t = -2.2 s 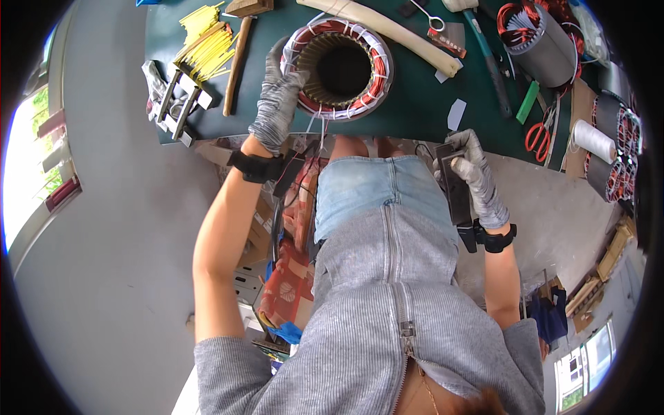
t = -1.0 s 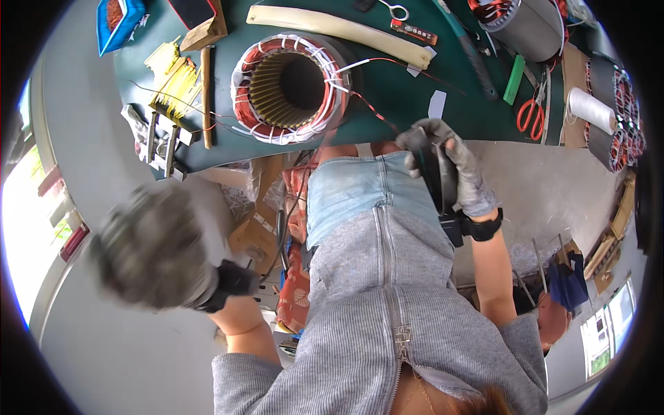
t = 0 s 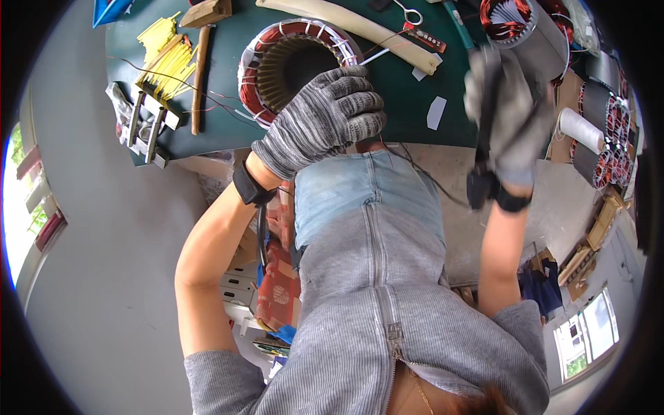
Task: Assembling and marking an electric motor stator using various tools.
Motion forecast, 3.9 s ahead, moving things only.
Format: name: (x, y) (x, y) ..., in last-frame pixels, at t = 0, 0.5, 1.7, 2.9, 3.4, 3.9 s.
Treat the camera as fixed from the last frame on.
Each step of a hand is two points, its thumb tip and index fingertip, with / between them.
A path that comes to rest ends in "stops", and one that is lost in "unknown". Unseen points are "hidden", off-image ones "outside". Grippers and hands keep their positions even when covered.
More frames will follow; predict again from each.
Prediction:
black metal wire scraper: (490, 104) (410, 195) (425, 201) (412, 148) (435, 212) (411, 167)
left hand: (362, 131)/(384, 119) (365, 150)/(384, 137) (370, 142)/(393, 132) stops
right hand: (540, 77)/(476, 49) (391, 160)/(407, 162) (427, 148)/(411, 159) (402, 154)/(419, 154) (424, 165)/(420, 177) (401, 169)/(410, 154)

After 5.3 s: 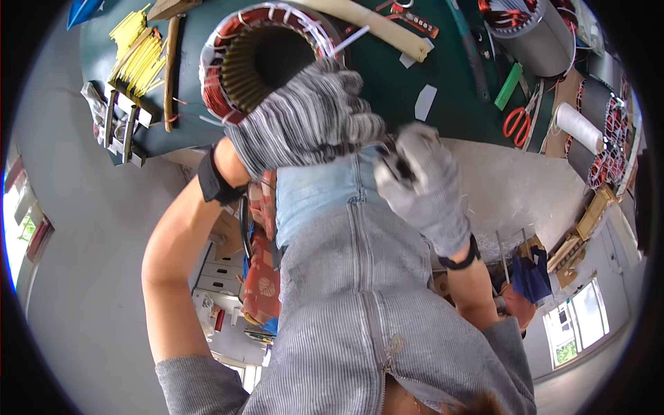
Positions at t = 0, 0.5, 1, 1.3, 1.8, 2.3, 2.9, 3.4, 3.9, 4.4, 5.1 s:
black metal wire scraper: (398, 166) (461, 201) (437, 203) (407, 209) (425, 187) (411, 199) (407, 197) (414, 204) (424, 203) (387, 149) (414, 176)
left hand: (349, 139)/(372, 127) (361, 201)/(377, 176) (373, 144)/(390, 132) (355, 161)/(382, 148) (371, 133)/(407, 116) (358, 136)/(381, 121) (353, 138)/(377, 123) (355, 134)/(376, 123) (357, 134)/(377, 122) (353, 133)/(375, 118) (348, 139)/(375, 128)
right hand: (379, 166)/(392, 146) (450, 179)/(465, 159) (427, 189)/(436, 173) (391, 184)/(400, 168) (408, 155)/(418, 147) (392, 161)/(405, 160) (388, 168)/(398, 165) (401, 152)/(396, 151) (401, 168)/(418, 166) (391, 155)/(397, 134) (391, 169)/(405, 145)

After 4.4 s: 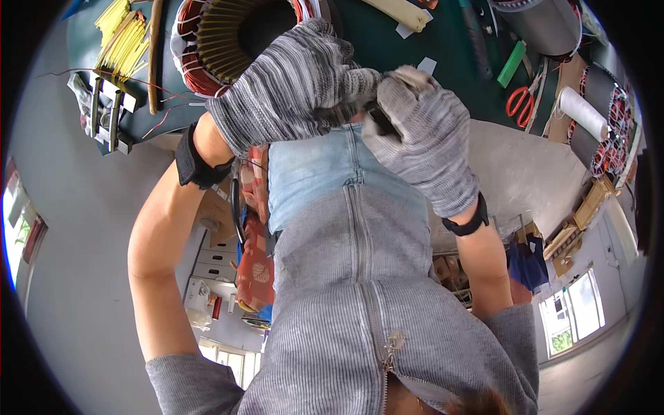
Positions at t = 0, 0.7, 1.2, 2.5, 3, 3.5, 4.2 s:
motor stator with laced copper windings: (245, 35) (250, 39) (250, 33) (246, 39) (248, 31) (309, 43) (309, 43)
black metal wire scraper: (382, 122) (413, 151) (393, 166) (414, 160) (412, 184) (417, 168) (414, 157)
left hand: (344, 106)/(368, 89) (339, 112)/(369, 99) (321, 119)/(363, 100) (330, 123)/(359, 100) (334, 111)/(363, 94) outside (321, 127)/(350, 113)
right hand: (387, 130)/(392, 106) (387, 144)/(401, 118) (406, 112)/(369, 126) (380, 147)/(396, 124) (398, 139)/(400, 138) (404, 150)/(412, 132) (407, 135)/(409, 124)

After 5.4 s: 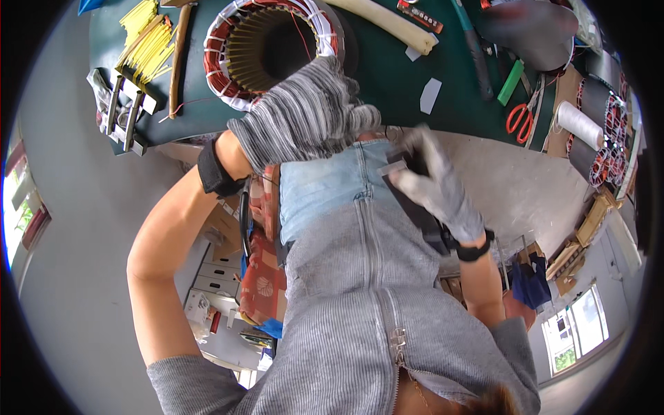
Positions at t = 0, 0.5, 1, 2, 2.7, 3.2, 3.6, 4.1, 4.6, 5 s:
motor stator with laced copper windings: (275, 50) (274, 54) (273, 54) (272, 56) (275, 56) (280, 44) (282, 47) (274, 51) (273, 53) (261, 63)
black metal wire scraper: (415, 202) (411, 194) (403, 185) (392, 146) (411, 174) (402, 188) (421, 201) (396, 187) (424, 212) (418, 193)
left hand: (339, 129)/(366, 115) (347, 131)/(371, 122) (347, 132)/(374, 122) (345, 134)/(372, 121) (337, 142)/(371, 129) (335, 134)/(372, 123) (338, 131)/(375, 124) (323, 140)/(358, 122) (336, 127)/(364, 116) (353, 130)/(376, 115)
right hand: (389, 165)/(403, 160) (395, 148)/(392, 153) (393, 149)/(383, 143) (380, 150)/(394, 130) (389, 167)/(394, 147) (399, 135)/(374, 143) (408, 149)/(387, 124) (385, 153)/(403, 125) (458, 157)/(412, 151) (433, 175)/(409, 147)

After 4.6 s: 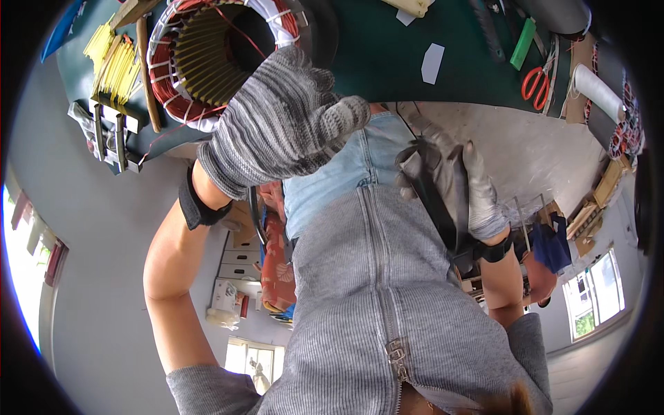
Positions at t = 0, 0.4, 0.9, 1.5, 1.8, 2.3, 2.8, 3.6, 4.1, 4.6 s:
motor stator with laced copper windings: (228, 54) (220, 67) (222, 68) (228, 55) (230, 46) (237, 49) (237, 49) (237, 49) (246, 43) (245, 50)
black metal wire scraper: (436, 199) (426, 184) (446, 162) (430, 198) (436, 155) hidden hidden (460, 23) stops
left hand: (323, 120)/(353, 104) (343, 122)/(367, 102) (347, 124)/(370, 100) (348, 132)/(371, 118) (352, 131)/(362, 119) (406, 288)/(441, 268) (292, 129)/(197, 101) (101, 302)/(90, 261) (198, 62)/(177, 33) (219, 91)/(183, 72)
right hand: (471, 142)/(417, 130) (442, 172)/(412, 131) (404, 158)/(425, 127) (411, 157)/(409, 141) (416, 148)/(429, 127) (385, 60)/outside outside unknown

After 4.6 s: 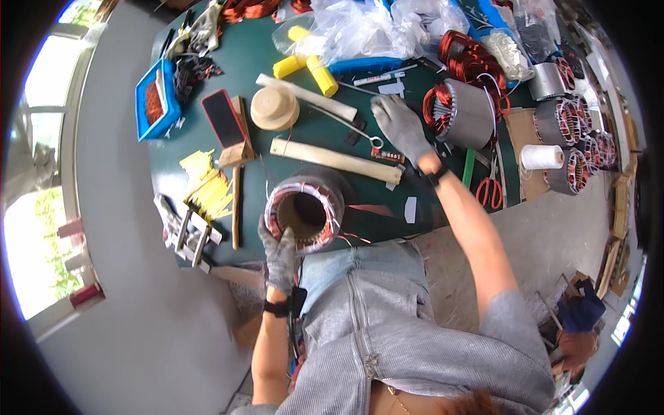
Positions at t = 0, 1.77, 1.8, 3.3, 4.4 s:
white marker with green tip: (380, 78) (359, 181) (357, 181) (384, 224) (400, 246)
green marker cap: (360, 82) hidden hidden hidden (351, 251)
left hand: (288, 232)/(265, 215) (319, 234)/(314, 220) (319, 234)/(314, 221) (314, 236)/(315, 222) (337, 239)/(342, 212)
right hand: (380, 115)/(380, 104) (337, 179)/(337, 174) (336, 180)/(335, 174) (360, 218)/(363, 212) (382, 236)/(375, 242)

